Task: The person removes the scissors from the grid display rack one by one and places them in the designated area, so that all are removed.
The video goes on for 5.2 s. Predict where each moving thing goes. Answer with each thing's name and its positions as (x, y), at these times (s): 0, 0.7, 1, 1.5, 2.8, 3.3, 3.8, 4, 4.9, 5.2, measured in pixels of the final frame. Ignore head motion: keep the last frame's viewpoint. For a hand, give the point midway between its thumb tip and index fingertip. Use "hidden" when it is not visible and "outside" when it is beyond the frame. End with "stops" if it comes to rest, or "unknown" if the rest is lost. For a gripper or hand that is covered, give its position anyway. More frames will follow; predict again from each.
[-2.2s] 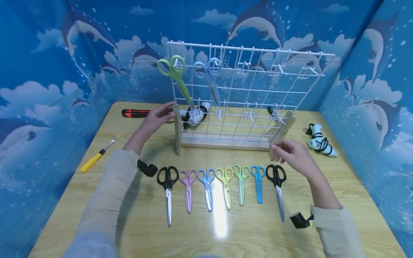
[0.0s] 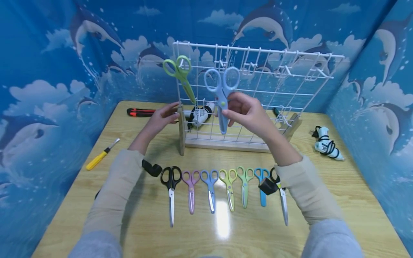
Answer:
light blue safety scissors: (222, 96) (301, 152) (319, 171) (312, 184) (301, 186) (302, 182) stops
right hand: (222, 108) (301, 162) (319, 177) (313, 188) (305, 188) (251, 157) (197, 103) (193, 90) (180, 92) (178, 94)

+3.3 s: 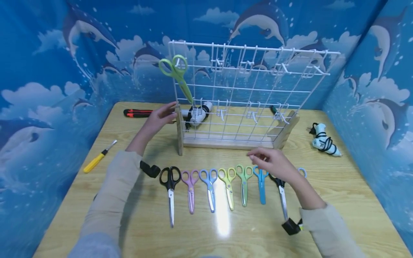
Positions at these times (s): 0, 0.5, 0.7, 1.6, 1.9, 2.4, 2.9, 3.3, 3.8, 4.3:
light green safety scissors: (179, 76) (179, 76) (179, 76) (175, 82) (172, 81) (208, 106) (299, 140) (332, 169) (329, 186) (320, 187)
right hand: (249, 156) (194, 103) (189, 89) (176, 92) (175, 94) (211, 119) (298, 151) (333, 175) (329, 188) (324, 188)

